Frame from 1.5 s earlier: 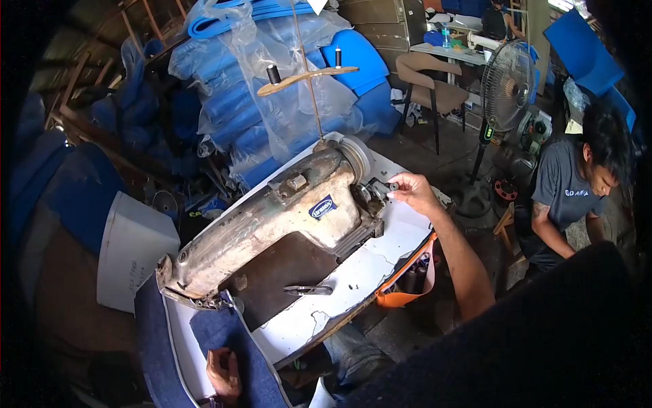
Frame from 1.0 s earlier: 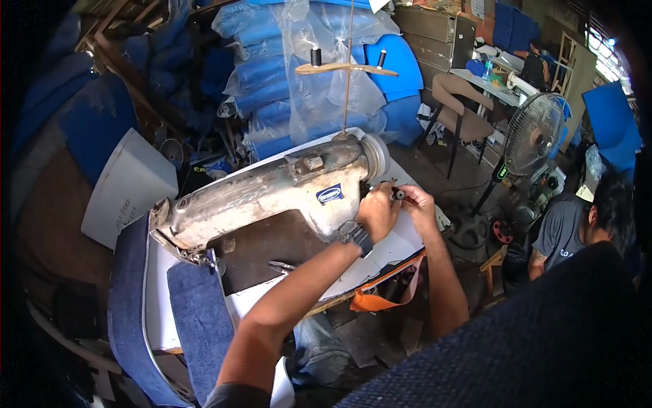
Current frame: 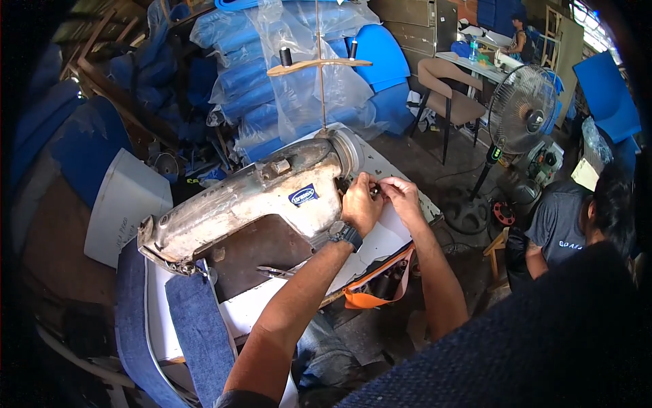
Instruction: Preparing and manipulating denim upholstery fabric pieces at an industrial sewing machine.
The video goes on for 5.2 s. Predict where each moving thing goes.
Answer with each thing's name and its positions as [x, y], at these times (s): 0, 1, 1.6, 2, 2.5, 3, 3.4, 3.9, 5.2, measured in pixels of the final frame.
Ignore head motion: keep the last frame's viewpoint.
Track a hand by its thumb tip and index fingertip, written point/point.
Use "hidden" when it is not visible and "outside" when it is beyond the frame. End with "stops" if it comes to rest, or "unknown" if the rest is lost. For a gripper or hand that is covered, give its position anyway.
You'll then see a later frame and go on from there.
metal thread snips: [274, 271] [274, 271] [274, 271] [274, 271] [274, 271] [347, 247] [402, 225] [373, 201] [371, 197]
metal bobbin with black thread: [374, 190] [373, 190] [372, 193] hidden hidden hidden hidden hidden [361, 202]
left hand: [379, 195]/[373, 182] [373, 197]/[371, 185] [373, 200]/[370, 192] [380, 196]/[381, 187] [372, 197]/[366, 191] [364, 200]/[358, 189] [366, 202]/[359, 187] [365, 201]/[355, 190] [368, 203]/[357, 195]
right hand: [381, 186]/[377, 182] [385, 182]/[383, 185] [377, 196]/[370, 184] [397, 193]/[397, 194] [291, 289]/[288, 274] [327, 300]/[323, 289] [408, 239]/[407, 230] [381, 208]/[384, 205] [377, 202]/[382, 198]

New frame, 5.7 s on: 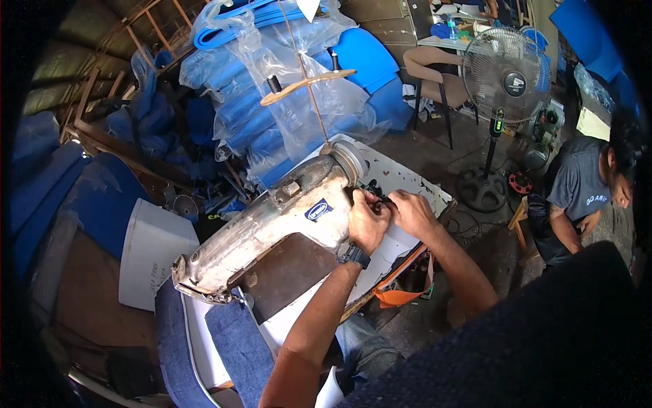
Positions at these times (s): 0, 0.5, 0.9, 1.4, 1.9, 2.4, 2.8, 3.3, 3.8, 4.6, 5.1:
metal thread snips: [386, 202] [389, 202] [393, 198] [410, 175] [387, 223] [361, 251] [384, 236] [373, 259] [394, 248] [423, 232] [419, 243]
metal bobbin with black thread: [376, 207] [378, 207] [381, 207] [384, 218] [348, 252] [352, 257] [359, 263] [345, 273] [324, 284] [321, 290] [247, 315]
left hand: [383, 205]/[371, 198] [384, 205]/[371, 199] [385, 208]/[375, 201] [394, 212]/[386, 210] [364, 248]/[348, 243] [367, 256]/[350, 250] [375, 261]/[371, 256] [355, 270]/[354, 264] [339, 284]/[340, 271] [329, 294]/[325, 287] [254, 322]/[248, 317]
right hand: [392, 204]/[395, 201] [396, 206]/[399, 202] [397, 203]/[402, 200] [400, 186]/[407, 189] [386, 224]/[394, 225] [373, 251]/[380, 249] [388, 237]/[397, 236] [366, 253]/[368, 246] [393, 252]/[401, 252] [423, 233]/[427, 238] [417, 242]/[426, 246]

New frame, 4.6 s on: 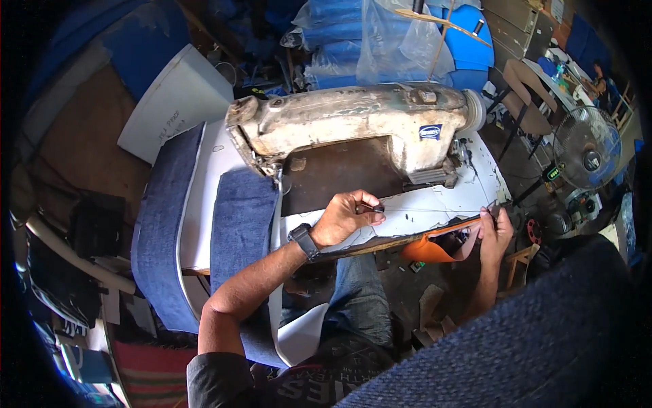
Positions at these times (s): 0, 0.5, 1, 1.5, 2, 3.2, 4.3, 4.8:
metal bobbin with black thread: [374, 209] [295, 198] [164, 266] [182, 290] [212, 299] [230, 299] [238, 300] [249, 271]
left hand: [381, 217]/[379, 208] [299, 210]/[295, 202] [164, 274]/[168, 266] [178, 295]/[182, 289] [214, 307]/[211, 300] [238, 304]/[232, 297] [242, 306]/[234, 300] [244, 296]/[241, 281]
right hand: [483, 211]/[484, 216] [472, 215]/[474, 223] [406, 218]/[417, 208] [226, 297]/[218, 288] [229, 291]/[228, 289] [228, 295]/[230, 294] [243, 294]/[243, 293] [259, 260]/[261, 265]

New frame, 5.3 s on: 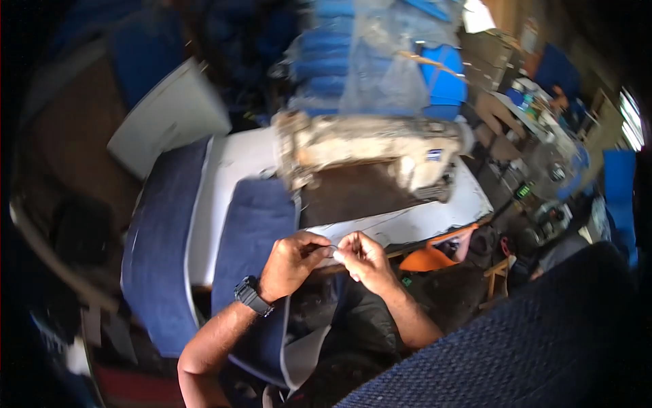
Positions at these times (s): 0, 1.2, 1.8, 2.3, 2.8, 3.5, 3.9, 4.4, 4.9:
metal bobbin with black thread: [332, 248] [313, 229] [315, 229] [326, 225] stops
left hand: [324, 251]/[325, 245] [324, 232]/[323, 226] [325, 231]/[325, 225] [337, 227]/[337, 219] stops
right hand: [341, 251]/[341, 250] [458, 174]/[460, 174] [450, 172]/[453, 172] [443, 176]/[445, 177] [444, 175]/[446, 176] [446, 169]/[447, 173] [450, 176]/[452, 178] [441, 163]/[443, 167] [451, 173]/[451, 173]

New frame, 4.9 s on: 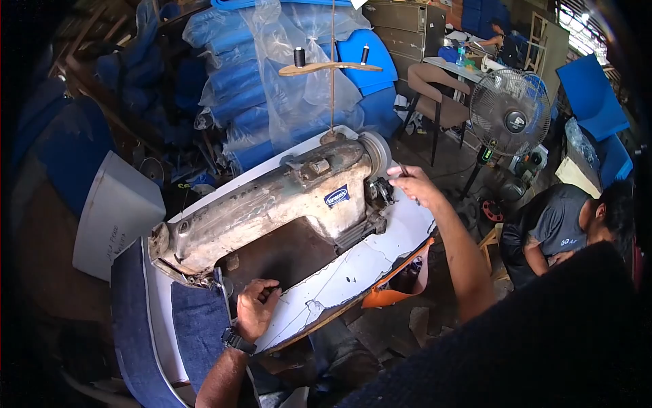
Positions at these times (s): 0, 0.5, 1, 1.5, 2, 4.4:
metal thread snips: [403, 170] [421, 170] [396, 177] [408, 168] [394, 173] [412, 166]
right hand: [392, 182]/[394, 181] [423, 174]/[423, 171] [388, 179]/[384, 176] [401, 164]/[405, 169] [382, 180]/[380, 182] [404, 165]/[401, 167]

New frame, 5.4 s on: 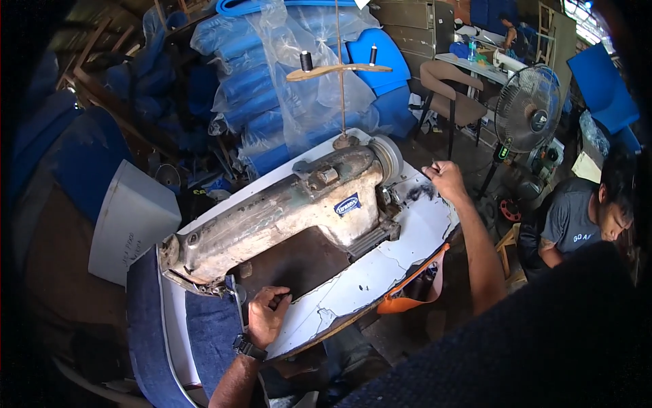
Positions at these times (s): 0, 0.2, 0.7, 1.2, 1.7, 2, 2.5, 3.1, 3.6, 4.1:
metal thread snips: [435, 168] [467, 170] hidden hidden hidden hidden hidden hidden hidden hidden
metal bobbin with black thread: [276, 301] [278, 299] [274, 302] [271, 298] [273, 301] [277, 301] [277, 301] [280, 300] [286, 287] [257, 335]
left hand: [288, 298]/[286, 291] [288, 297]/[286, 290] [286, 299]/[284, 292] [284, 295]/[281, 289] [286, 299]/[282, 292] [289, 298]/[287, 291] [289, 298]/[288, 292] [291, 298]/[289, 291] [292, 291]/[286, 281] [258, 342]/[253, 329]
right hand: [427, 167]/[434, 173] [456, 165]/[465, 172] [484, 236]/[483, 246] [447, 309]/[444, 311] [468, 230]/[467, 226] [403, 185]/[405, 181] [436, 160]/[436, 164] [417, 180]/[418, 179] [470, 246]/[468, 250] [423, 324]/[419, 322]

